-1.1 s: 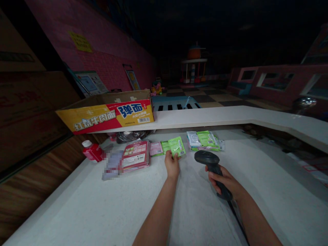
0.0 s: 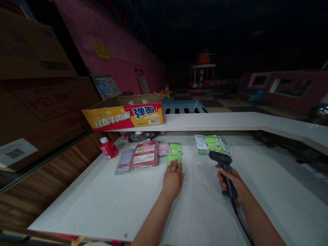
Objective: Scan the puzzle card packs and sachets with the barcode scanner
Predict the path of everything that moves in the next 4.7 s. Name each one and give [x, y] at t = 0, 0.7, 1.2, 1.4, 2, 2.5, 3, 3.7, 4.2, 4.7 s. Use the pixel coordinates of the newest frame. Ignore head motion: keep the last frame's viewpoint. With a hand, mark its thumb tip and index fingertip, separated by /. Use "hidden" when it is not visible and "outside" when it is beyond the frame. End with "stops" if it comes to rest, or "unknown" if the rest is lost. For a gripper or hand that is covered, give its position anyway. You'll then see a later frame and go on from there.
black barcode scanner: [225, 170] [225, 171] [231, 167] [232, 167] [229, 166] [227, 168] [221, 170] [228, 181] [227, 181] [224, 166]
green sachet: [174, 160] [165, 163] stops
white sachet: [200, 142] [200, 142] [200, 142] [200, 142] [199, 140] [189, 151] [194, 157] [196, 158] [196, 159] [194, 156]
left hand: [179, 172]/[179, 164] [174, 171]/[171, 163] [188, 162]/[187, 155] [193, 151]/[193, 148] [194, 141]/[194, 144] [186, 153]/[183, 157] [186, 155]/[186, 157] stops
right hand: [217, 167]/[216, 167] [218, 168]/[217, 167] [223, 163]/[224, 164] [224, 162]/[225, 164] [222, 161]/[223, 164] [219, 164]/[219, 164] [213, 170]/[213, 168] [222, 189]/[221, 186] [221, 188]/[221, 184] [216, 164]/[215, 163]

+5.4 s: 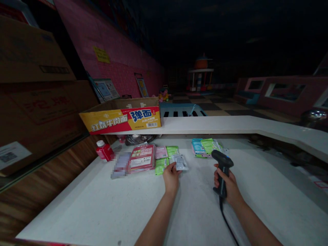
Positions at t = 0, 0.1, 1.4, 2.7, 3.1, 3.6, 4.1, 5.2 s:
black barcode scanner: [223, 169] [223, 169] [224, 170] [234, 168] [233, 168] [232, 169] [221, 173] [221, 174]
green sachet: [209, 145] [209, 145] [209, 145] [211, 143] [207, 141] [195, 151] [187, 152] [183, 154]
left hand: [176, 166]/[177, 163] [176, 168]/[176, 165] [181, 173]/[182, 166] [209, 151]/[210, 147] [201, 144]/[204, 142] [190, 154]/[191, 153] [183, 157]/[181, 158] [178, 157]/[177, 158]
right hand: [216, 168]/[216, 166] [216, 168]/[216, 166] [217, 169]/[217, 167] [228, 162]/[228, 164] [227, 162]/[227, 164] [226, 164]/[226, 165] [217, 173]/[212, 169] [216, 172]/[214, 171]

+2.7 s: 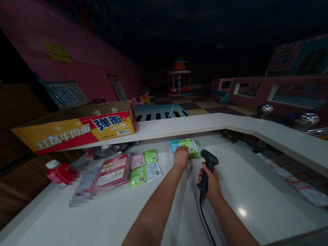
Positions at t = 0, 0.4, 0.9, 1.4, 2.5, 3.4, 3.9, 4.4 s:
black barcode scanner: [208, 168] [207, 169] [207, 169] [196, 176] stops
green sachet: [189, 145] [184, 144] [172, 157] [163, 159] [159, 162] [140, 175] [139, 175] [137, 175]
left hand: [187, 154]/[188, 149] [178, 147]/[181, 145] [167, 160]/[168, 159] [160, 165]/[159, 167] [154, 166]/[154, 168] [139, 177]/[135, 179] [150, 183]/[152, 174] [149, 181]/[150, 172]
right hand: [202, 163]/[203, 165] [201, 164]/[203, 165] [200, 166]/[202, 166] [191, 177]/[188, 174] [192, 176]/[191, 175] stops

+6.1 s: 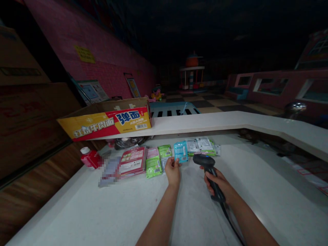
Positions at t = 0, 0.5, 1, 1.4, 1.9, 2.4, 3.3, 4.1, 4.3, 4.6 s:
black barcode scanner: [210, 172] [210, 175] [213, 172] [213, 172] [212, 172] [212, 172] [216, 168] [211, 173] [210, 175] [212, 177]
blue sachet: [181, 152] [177, 153] [177, 152] [165, 151] stops
white sachet: [192, 146] [192, 146] [192, 146] [192, 146] [192, 146] [192, 146] [191, 145] [182, 153] stops
left hand: [179, 158]/[178, 160] [175, 159]/[175, 161] [175, 158]/[174, 160] [164, 153]/[164, 151] [166, 160]/[166, 155] [177, 162]/[170, 157] [190, 149]/[187, 150] [177, 156]/[174, 159] [176, 157]/[174, 159] [174, 158]/[174, 159]
right hand: [205, 172]/[202, 169] [204, 176]/[203, 175] [207, 170]/[206, 170] [206, 170]/[205, 170] [206, 171]/[205, 170] [206, 170]/[205, 170] [209, 164]/[209, 166] [206, 175]/[203, 171] [206, 181]/[203, 176] [209, 184]/[207, 181]

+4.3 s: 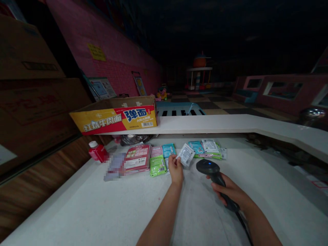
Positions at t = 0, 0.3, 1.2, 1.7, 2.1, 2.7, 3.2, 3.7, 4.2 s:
black barcode scanner: [215, 178] [217, 180] [218, 175] [219, 175] [219, 175] [219, 175] [222, 172] [222, 171] [217, 173]
white sachet: [186, 155] [185, 155] [177, 157] [168, 165] [170, 164] stops
blue sachet: [196, 147] [196, 147] [196, 147] [196, 147] [196, 147] [196, 147] [196, 147] [195, 146] [185, 150]
left hand: [180, 156]/[178, 158] [179, 157]/[178, 158] [176, 159]/[173, 164] [167, 170]/[165, 171] [173, 174]/[178, 167] [174, 171]/[178, 165] [189, 153]/[190, 152] [192, 151]/[191, 153] [183, 158]/[181, 161]
right hand: [211, 183]/[208, 178] [214, 187]/[211, 183] [212, 173]/[210, 172] [212, 173]/[211, 172] [212, 173]/[210, 172] [212, 172]/[211, 171] [216, 168]/[215, 168] [216, 167]/[215, 168] [212, 174]/[209, 170]

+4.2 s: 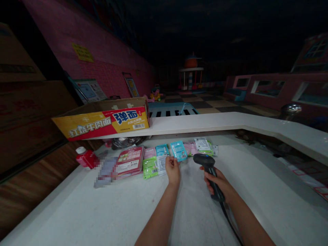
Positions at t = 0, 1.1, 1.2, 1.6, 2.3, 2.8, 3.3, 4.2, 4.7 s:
blue sachet: [178, 151] [179, 155] [176, 154] [151, 153] stops
pink sachet: [190, 148] [190, 148] [190, 148] [190, 148] [190, 148] [190, 148] [190, 148] [186, 147] [184, 154]
left hand: [177, 158]/[175, 162] [173, 158]/[172, 162] [168, 158]/[167, 162] [148, 153]/[148, 155] [167, 161]/[163, 157] [165, 161]/[157, 157] [162, 163]/[156, 157] [182, 152]/[179, 149] [183, 160]/[180, 164]
right hand: [204, 172]/[202, 169] [206, 170]/[203, 168] stops

